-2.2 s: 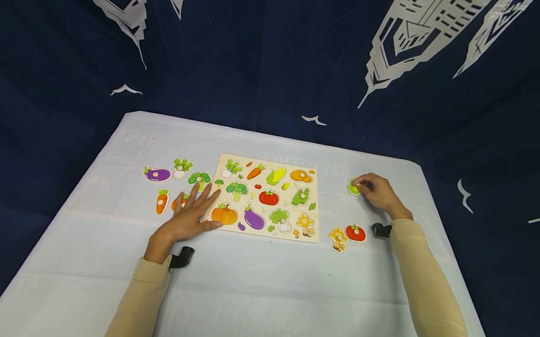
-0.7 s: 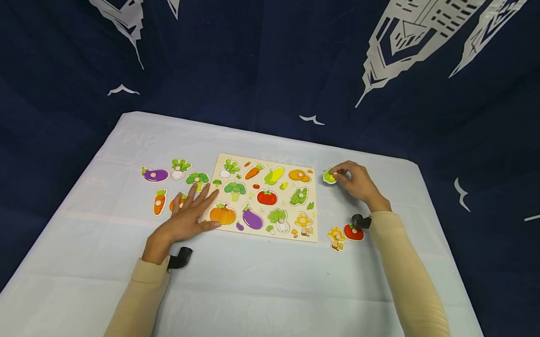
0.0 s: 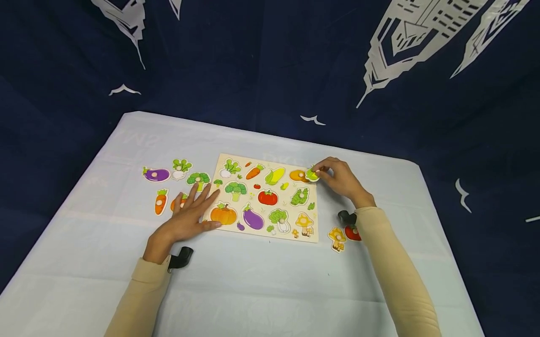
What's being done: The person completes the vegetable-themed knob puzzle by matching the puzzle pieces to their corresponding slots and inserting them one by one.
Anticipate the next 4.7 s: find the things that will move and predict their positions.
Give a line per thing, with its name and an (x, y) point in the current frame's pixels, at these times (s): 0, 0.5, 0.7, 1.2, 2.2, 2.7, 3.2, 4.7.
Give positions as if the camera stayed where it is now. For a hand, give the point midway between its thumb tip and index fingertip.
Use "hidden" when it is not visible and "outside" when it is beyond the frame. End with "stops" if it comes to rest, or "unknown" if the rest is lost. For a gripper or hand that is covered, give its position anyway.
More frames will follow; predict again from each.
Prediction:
yellow-green corn puzzle piece: (313, 174) (300, 175) (294, 175) (276, 176) stops
right hand: (321, 172) (308, 173) (301, 173) (285, 174) (278, 175) (282, 173) (298, 179) (343, 234)

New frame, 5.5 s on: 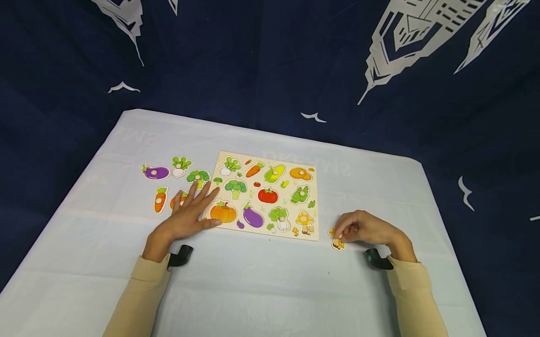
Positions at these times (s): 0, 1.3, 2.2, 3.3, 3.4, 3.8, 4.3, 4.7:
yellow mushroom puzzle piece: (337, 238) (334, 231) (314, 224) (306, 223) stops
right hand: (343, 241) (339, 233) (319, 224) (308, 225) (308, 225) (310, 222) (324, 220) (339, 220)

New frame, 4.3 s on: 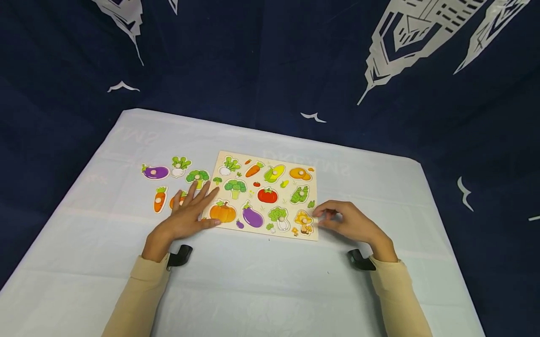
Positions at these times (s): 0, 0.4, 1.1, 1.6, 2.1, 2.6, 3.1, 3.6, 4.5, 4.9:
red tomato puzzle piece: (355, 233) (355, 233) (355, 233) (355, 232) (355, 231) (355, 231) (350, 227) (340, 221) (325, 211) (318, 208)
right hand: (323, 220) (339, 220) (359, 227) (362, 231) (362, 233) (362, 233) (358, 229) (347, 222) (331, 212) (324, 209)

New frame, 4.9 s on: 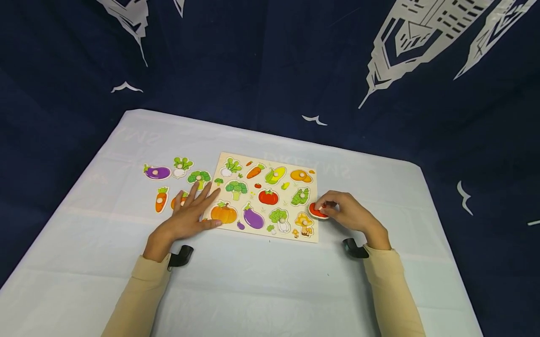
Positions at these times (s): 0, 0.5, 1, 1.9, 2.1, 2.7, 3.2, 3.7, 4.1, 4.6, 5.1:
red tomato puzzle piece: (319, 210) (311, 204) (299, 199) (276, 197) (270, 197) stops
right hand: (325, 211) (316, 205) (303, 201) (280, 198) (276, 198) (271, 197) (270, 195) (297, 182) (332, 173) (350, 175) (330, 190)

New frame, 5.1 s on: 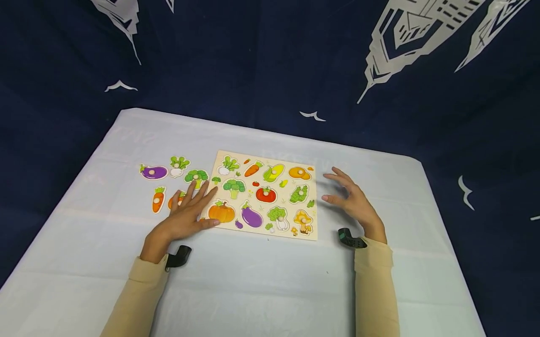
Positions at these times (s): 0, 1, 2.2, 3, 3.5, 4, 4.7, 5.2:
left hand: (222, 204) (222, 204) (198, 195) (191, 207) stops

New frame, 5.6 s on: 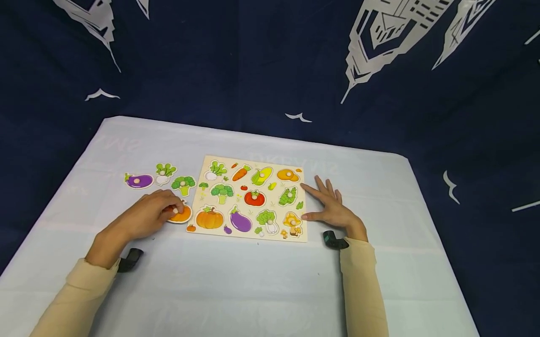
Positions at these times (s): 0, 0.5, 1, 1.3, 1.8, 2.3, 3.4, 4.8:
orange pumpkin puzzle piece: (179, 213) (192, 215) (206, 219) stops
left hand: (184, 215) (197, 216) (211, 219) (215, 220) (218, 221) (218, 219) (167, 208) (151, 212)

